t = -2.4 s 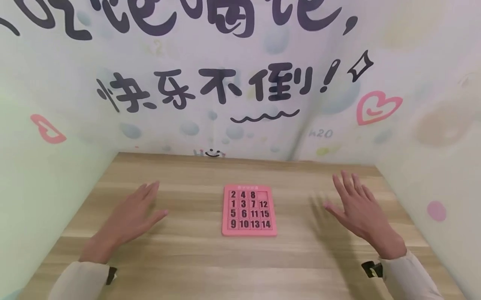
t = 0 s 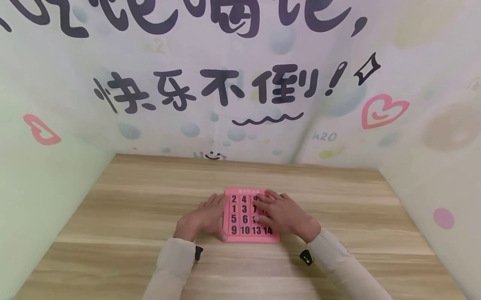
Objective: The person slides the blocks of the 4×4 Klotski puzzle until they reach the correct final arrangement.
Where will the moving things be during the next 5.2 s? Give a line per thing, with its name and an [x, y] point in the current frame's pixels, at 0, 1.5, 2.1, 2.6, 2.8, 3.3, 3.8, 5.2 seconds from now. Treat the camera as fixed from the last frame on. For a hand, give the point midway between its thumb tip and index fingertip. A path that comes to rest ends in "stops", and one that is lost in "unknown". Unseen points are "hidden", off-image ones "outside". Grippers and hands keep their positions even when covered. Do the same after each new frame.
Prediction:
right hand: [254, 209] [258, 207] [242, 207] [241, 210] [241, 210] [246, 209] [251, 208] [238, 214]

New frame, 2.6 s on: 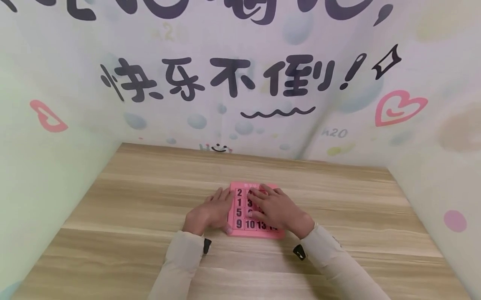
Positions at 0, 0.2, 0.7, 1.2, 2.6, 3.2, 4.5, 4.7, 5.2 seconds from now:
pink number 3 tile: [250, 203] [250, 203] [250, 203] [250, 203] [249, 199] [250, 193] stops
right hand: [247, 205] [247, 205] [252, 204] [258, 203] [245, 210] [246, 205] [255, 219] stops

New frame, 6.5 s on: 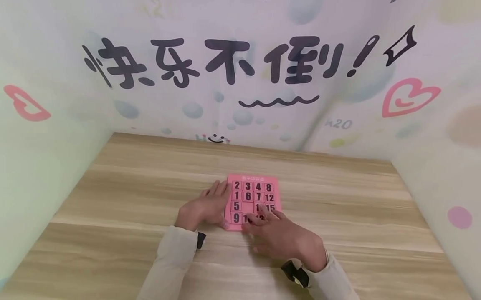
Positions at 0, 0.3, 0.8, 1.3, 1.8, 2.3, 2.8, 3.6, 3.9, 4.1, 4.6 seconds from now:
pink number 10 tile: [248, 219] [248, 219] [248, 216] [248, 211] [248, 207] stops
right hand: [245, 237] [247, 237] [248, 235] [247, 226] [255, 221] [257, 229] [257, 231] [261, 232] stops

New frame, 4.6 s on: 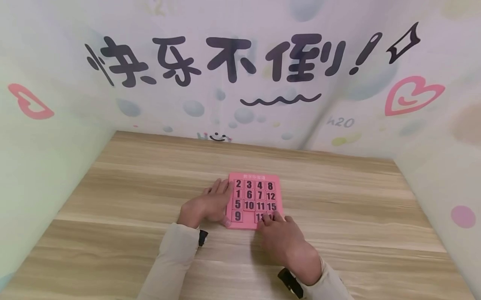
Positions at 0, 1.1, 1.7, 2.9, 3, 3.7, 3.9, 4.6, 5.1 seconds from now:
pink number 13 tile: [260, 217] [254, 218] [249, 217] stops
pink number 14 tile: [273, 218] [273, 218] [273, 218] [272, 218] [272, 218] [265, 217] [262, 217] stops
right hand: [263, 230] [255, 230] [246, 231] [272, 229] [272, 229] [263, 231] [258, 233] [267, 216] [267, 218]

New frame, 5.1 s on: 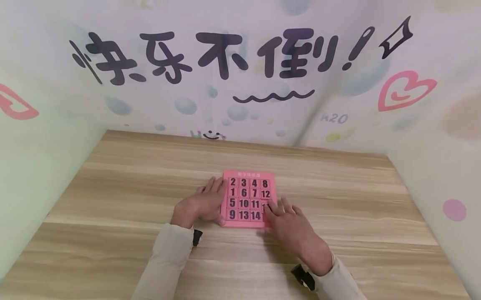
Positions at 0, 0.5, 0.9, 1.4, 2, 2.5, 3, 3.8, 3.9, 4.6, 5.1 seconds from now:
pink number 12 tile: [265, 194] [265, 194] [265, 194] [265, 194] [266, 194] [265, 197] [266, 205] stops
right hand: [262, 217] [261, 220] [261, 222] [260, 216] [259, 204] [258, 208] [259, 214] [259, 217] [259, 217] [259, 200] [260, 192]

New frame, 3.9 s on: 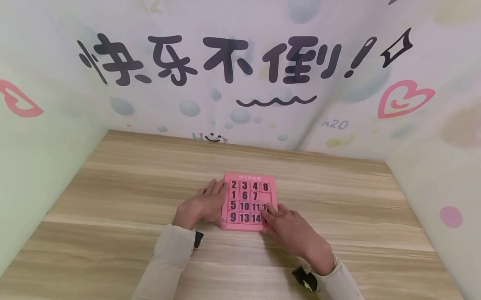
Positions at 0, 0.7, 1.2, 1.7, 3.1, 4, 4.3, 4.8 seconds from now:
pink number 4 tile: [255, 187] [255, 187] [255, 187] [255, 187] [258, 187] [264, 187] stops
right hand: [260, 219] [260, 202] [261, 194] [260, 201] [252, 196] [256, 192] [245, 194] [246, 195]

